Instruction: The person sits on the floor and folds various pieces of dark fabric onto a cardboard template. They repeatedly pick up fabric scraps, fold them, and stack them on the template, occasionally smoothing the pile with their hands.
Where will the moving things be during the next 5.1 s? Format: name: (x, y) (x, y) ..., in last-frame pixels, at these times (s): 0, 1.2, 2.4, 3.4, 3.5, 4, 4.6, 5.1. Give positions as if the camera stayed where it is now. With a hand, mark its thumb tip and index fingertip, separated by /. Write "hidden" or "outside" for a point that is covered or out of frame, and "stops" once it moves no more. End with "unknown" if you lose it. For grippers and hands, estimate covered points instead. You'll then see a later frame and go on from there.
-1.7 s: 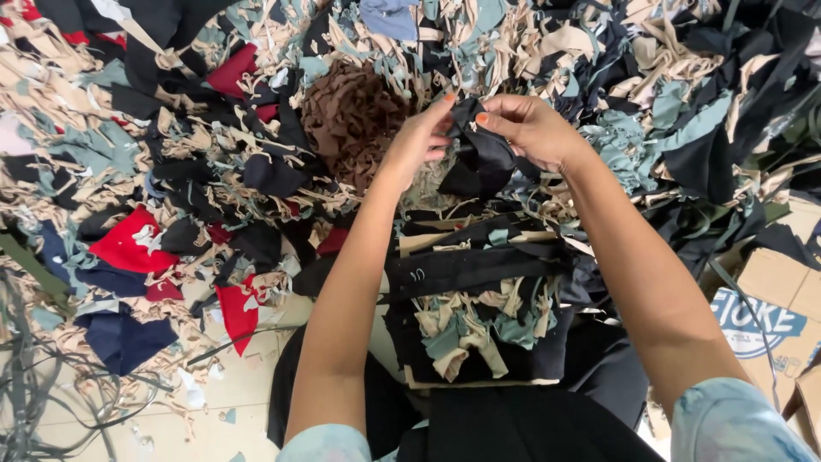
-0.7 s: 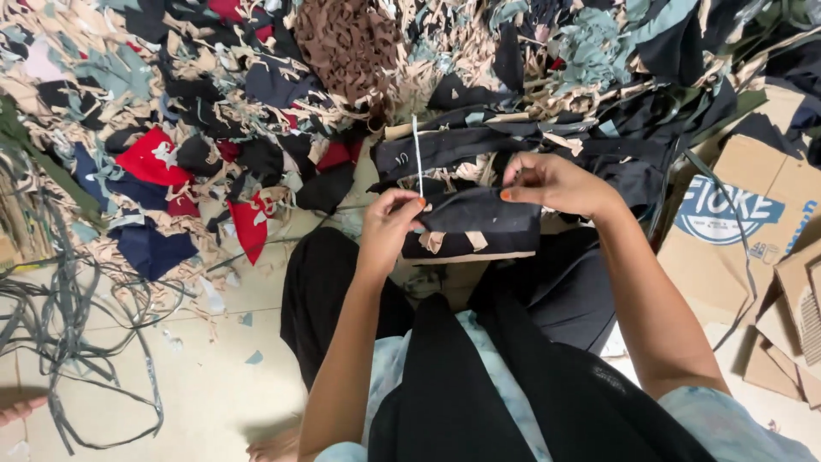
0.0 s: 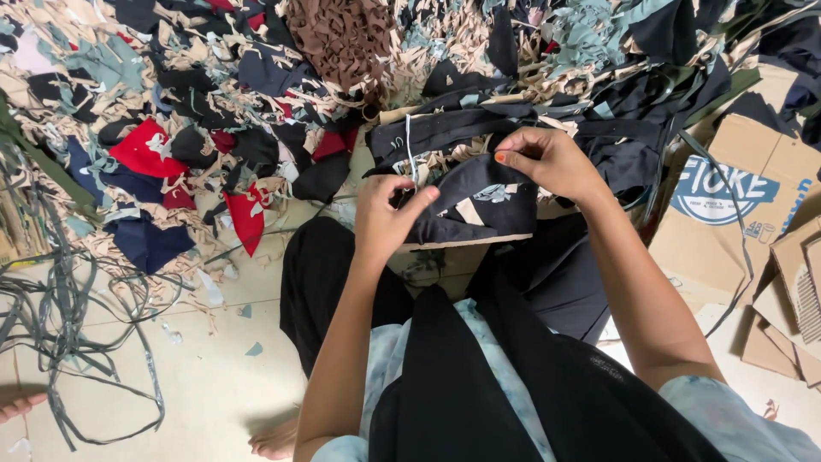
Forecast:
black fabric strip: (464, 180) (445, 175) (461, 189) (450, 182) (448, 184) (448, 183) (457, 187) (457, 187)
left hand: (434, 194)/(412, 188) (408, 191)/(408, 180) (447, 224)/(431, 210) (424, 212)/(390, 192) (416, 208)/(394, 187) (426, 204)/(420, 175) (440, 216)/(442, 205) (445, 186)/(431, 153)
right hand: (498, 162)/(496, 153) (470, 208)/(476, 163) (509, 178)/(511, 189) (484, 207)/(504, 165) (467, 219)/(483, 174) (463, 214)/(476, 167) (477, 207)/(470, 177) (466, 182)/(467, 141)

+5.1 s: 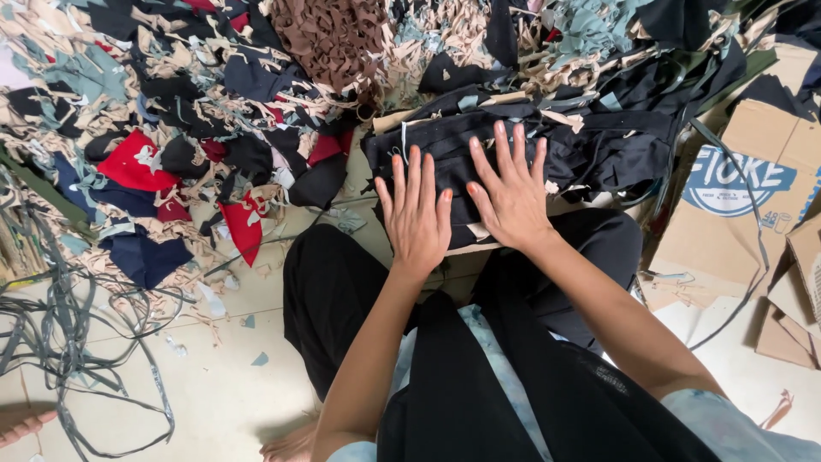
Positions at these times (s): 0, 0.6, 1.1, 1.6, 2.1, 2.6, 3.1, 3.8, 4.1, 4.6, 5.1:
long tapered dark fabric strip: (450, 74) (450, 74) (450, 74) (450, 74) (450, 74) (450, 74) (455, 77) (450, 69) (441, 55) (446, 28) (438, 33)
left hand: (447, 192)/(431, 158) (460, 179)/(442, 137) (462, 173)/(444, 131) (443, 115)/(430, 98) (441, 105)/(436, 103) (431, 66)/(437, 63) (431, 72)/(427, 83) (409, 56)/(419, 54) (426, 43)/(422, 41) (433, 6)/(430, 17) (391, 36)/(387, 52)
right hand: (468, 186)/(469, 144) (463, 172)/(460, 135) (465, 166)/(463, 129) (499, 119)/(503, 99) (503, 100)/(505, 85) (509, 45)/(504, 35) (476, 84)/(479, 67) (475, 70)/(468, 52) (465, 70)/(463, 44) (464, 67)/(472, 43) (512, 19)/(517, 30)

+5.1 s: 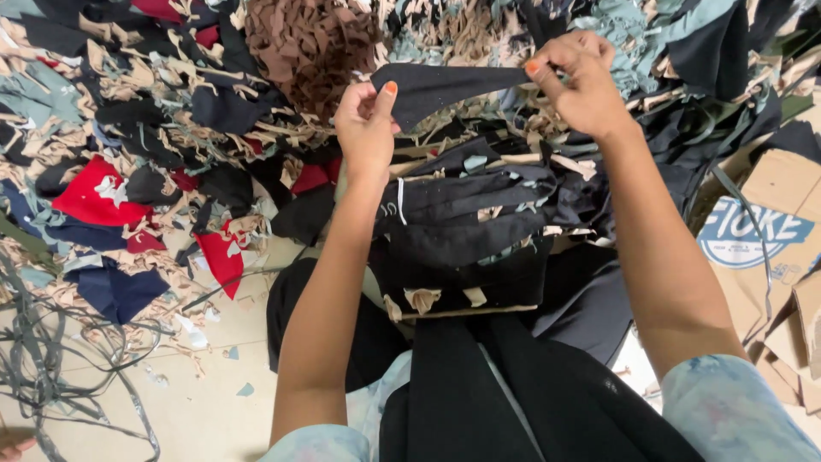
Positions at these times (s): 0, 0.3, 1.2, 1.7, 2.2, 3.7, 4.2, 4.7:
long tapered dark fabric strip: (443, 85) (474, 148) (461, 308) (455, 293) (462, 304) (485, 298) (501, 321) (502, 281)
left hand: (387, 84)/(381, 101) (417, 153)/(413, 167) (407, 301)/(398, 312) (403, 293)/(388, 290) (461, 282)/(447, 245) (473, 288)/(466, 282) (483, 358)/(488, 358) (424, 297)/(421, 299)
right hand: (531, 70)/(535, 81) (582, 114)/(584, 132) (539, 311)/(548, 317) (515, 284)/(529, 281) (468, 283)/(474, 248) (492, 298)/(497, 288) (498, 267)/(497, 257) (595, 241)/(615, 246)

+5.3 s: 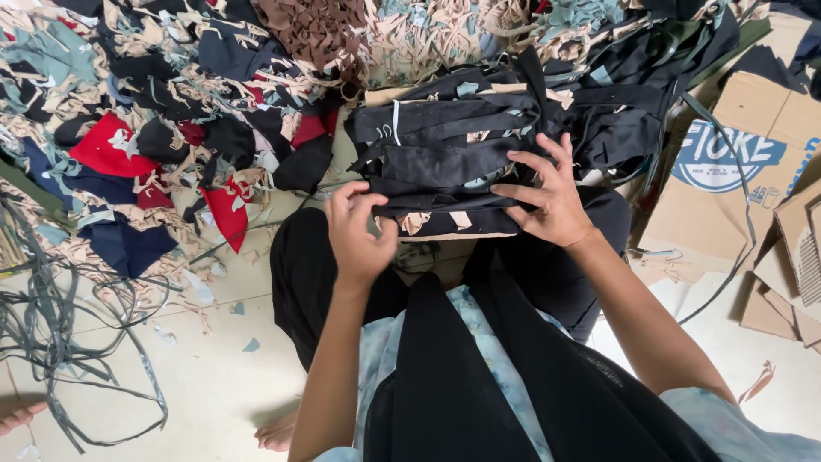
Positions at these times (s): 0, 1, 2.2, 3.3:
long tapered dark fabric strip: (446, 201) (496, 183) (446, 164) (448, 194)
left hand: (384, 216)/(387, 203) (488, 155)/(471, 109) (409, 154)/(393, 156) (440, 193)/(435, 165)
right hand: (498, 201)/(496, 192) (556, 129)/(563, 121) (511, 170)/(488, 171) (452, 183)/(459, 136)

